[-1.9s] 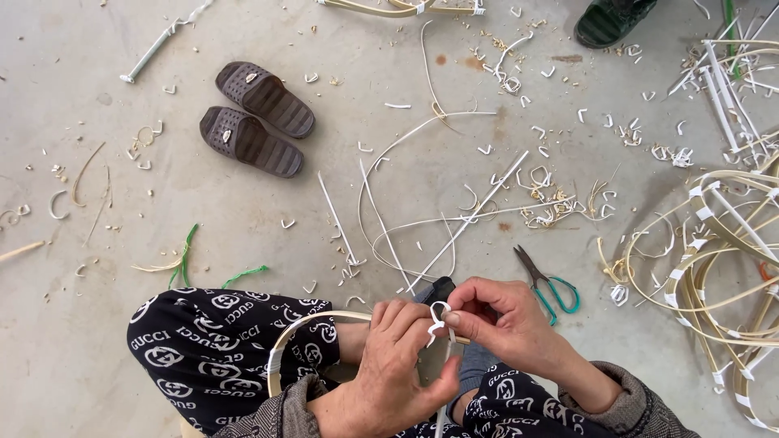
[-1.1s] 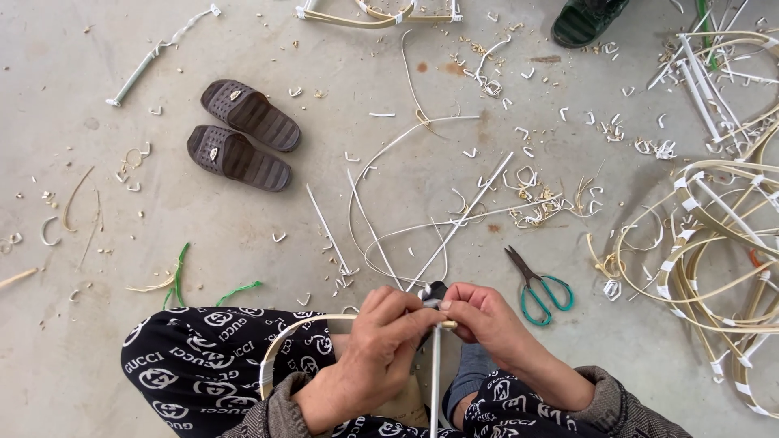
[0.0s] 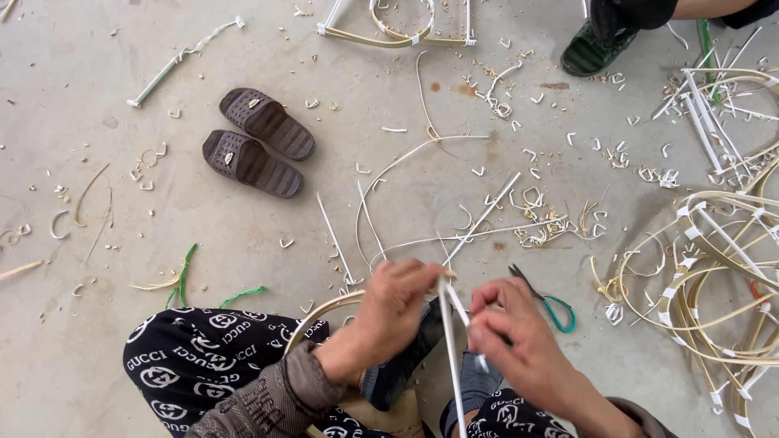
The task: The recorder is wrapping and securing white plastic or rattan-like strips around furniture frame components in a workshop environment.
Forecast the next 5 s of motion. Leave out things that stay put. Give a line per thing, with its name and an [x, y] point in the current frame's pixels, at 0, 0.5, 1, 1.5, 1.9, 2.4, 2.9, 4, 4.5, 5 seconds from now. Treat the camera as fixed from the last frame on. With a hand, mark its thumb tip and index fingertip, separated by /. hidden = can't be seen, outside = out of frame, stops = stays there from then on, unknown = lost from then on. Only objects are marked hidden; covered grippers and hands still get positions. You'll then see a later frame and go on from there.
U-shaped rattan frame with white-wrapped crossbars: [450, 347] [462, 368] [447, 350] [448, 363] [442, 363] [453, 367] [458, 380] [461, 367] stops
left hand: [425, 287]/[447, 276] [447, 332]/[469, 314] [432, 278]/[448, 266] [456, 307]/[473, 294] [449, 306]/[465, 299] [447, 309]/[462, 304] [458, 338]/[476, 330] [451, 310]/[470, 299] [448, 310]/[472, 295] [451, 308]/[469, 292]
right hand: [475, 336]/[481, 346] [495, 251]/[497, 278] [490, 269]/[479, 275] [477, 300]/[476, 287] [485, 315]/[474, 304] [477, 339]/[474, 326] [468, 287]/[471, 289] [480, 311]/[469, 307] [477, 305]/[468, 301] [503, 324]/[491, 312]

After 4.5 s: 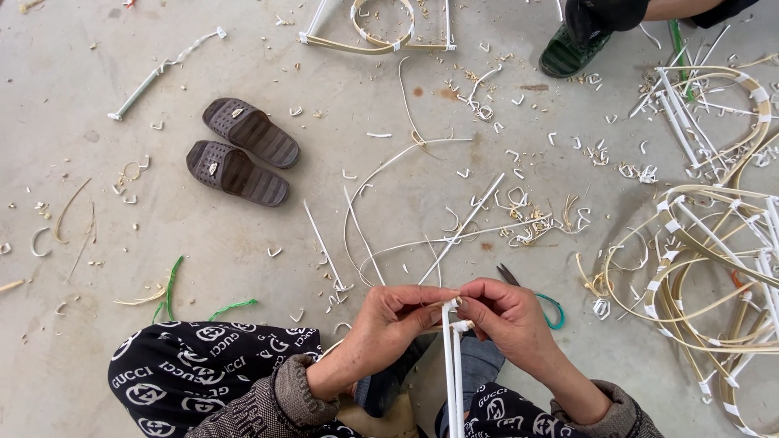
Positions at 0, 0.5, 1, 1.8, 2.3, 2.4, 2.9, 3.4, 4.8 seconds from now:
U-shaped rattan frame with white-wrapped crossbars: [453, 367] [455, 367] [454, 364] [459, 364] [459, 366] [458, 366] [460, 370] [445, 377] [453, 394]
left hand: [435, 310]/[458, 294] [438, 308]/[455, 292] [437, 304]/[453, 293] [441, 304]/[458, 293] [446, 309]/[462, 303] [447, 310]/[464, 304] [456, 311]/[468, 309] [451, 320]/[468, 313] [453, 354]/[469, 349]
right hand: [464, 304]/[456, 301] [489, 321]/[477, 310] [469, 311]/[472, 315] [470, 311]/[479, 307] [476, 310]/[477, 310] [474, 315]/[474, 309] [467, 317]/[479, 313] [467, 324]/[477, 313] [461, 351]/[468, 342]

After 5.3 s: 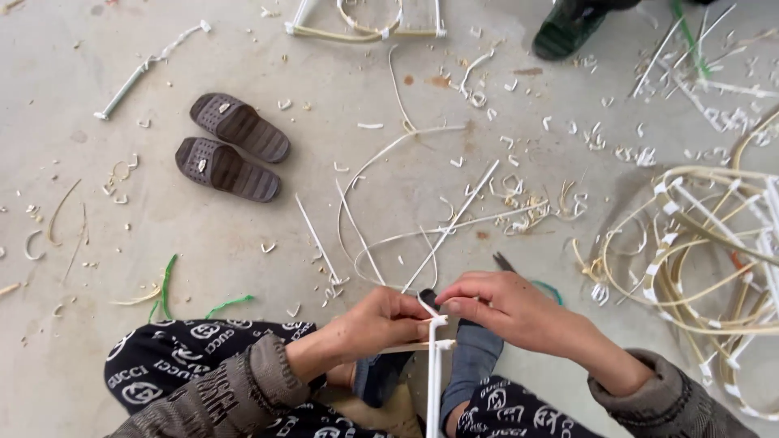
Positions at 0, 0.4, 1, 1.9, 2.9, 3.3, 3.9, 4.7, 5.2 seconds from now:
U-shaped rattan frame with white-wrapped crossbars: [435, 377] [437, 385] [429, 387] [403, 367] [409, 241] [439, 212] [457, 309] [479, 322] [461, 322]
teal-handled scissors: [527, 281] [527, 281] [525, 280] [494, 315] [561, 314] stops
left hand: [429, 331]/[440, 328] [434, 344]/[444, 342] [418, 364]/[434, 349] [406, 309]/[420, 304] [347, 205]/[351, 189] [408, 280]/[397, 227] [425, 263]/[436, 223] [461, 265]/[478, 246] [455, 266]/[470, 230]
right hand: [453, 308]/[444, 304] [449, 332]/[447, 326] [508, 297]/[519, 290] [488, 356]/[494, 313] [508, 281]/[491, 255] [484, 226]/[488, 197] [468, 252]/[459, 242] [461, 252]/[485, 228] [463, 258]/[482, 231]

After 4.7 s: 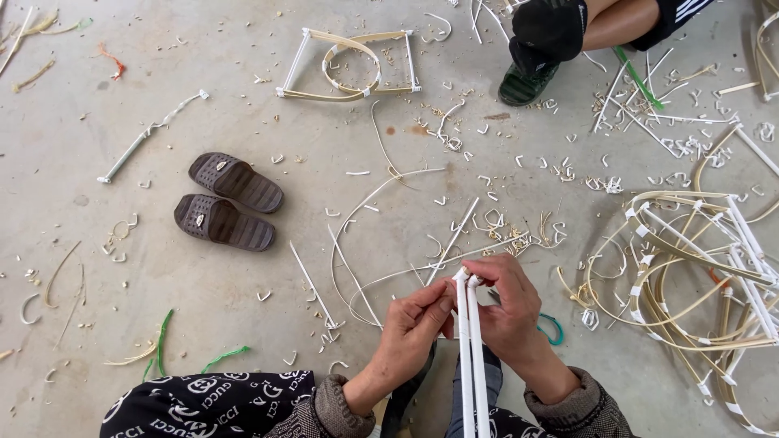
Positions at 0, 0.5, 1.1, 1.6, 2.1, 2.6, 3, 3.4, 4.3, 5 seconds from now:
U-shaped rattan frame with white-wrapped crossbars: [471, 353] [454, 354] [442, 351] [424, 264] [457, 280] [422, 270] [393, 339] [421, 363] [427, 368] [393, 362]
left hand: [451, 300]/[465, 281] [445, 301]/[456, 267] [436, 293]/[446, 267] [361, 246]/[355, 215] [435, 313]/[436, 268] [356, 244]/[349, 214] [405, 287]/[413, 259] [425, 309]/[436, 284] [423, 313]/[438, 293] [409, 309]/[424, 293]
right hand: [449, 287]/[468, 263] [451, 293]/[465, 266] [450, 300]/[467, 254] [487, 277]/[468, 257] [473, 272]/[461, 271] [477, 316]/[465, 295] [445, 308]/[451, 265] [440, 313]/[432, 277] [464, 315]/[456, 284] [533, 344]/[545, 328]

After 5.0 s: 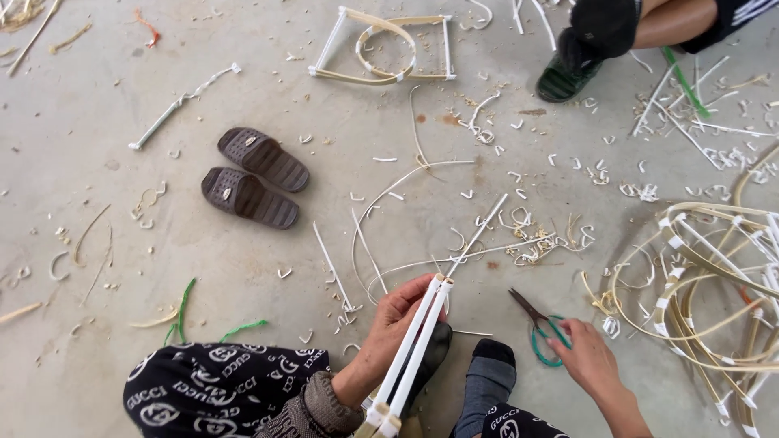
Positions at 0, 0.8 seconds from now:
U-shaped rattan frame with white-wrapped crossbars: [411, 347] [345, 340]
left hand: [432, 295]/[447, 280] [359, 301]/[372, 296]
right hand: [550, 340]/[563, 325] outside

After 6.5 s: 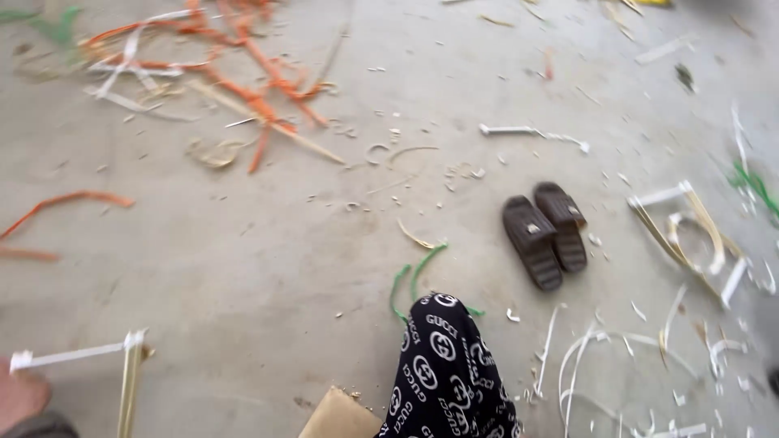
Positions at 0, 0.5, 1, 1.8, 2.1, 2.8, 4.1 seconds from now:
right hand: [575, 422]/[559, 406] outside outside outside outside outside outside

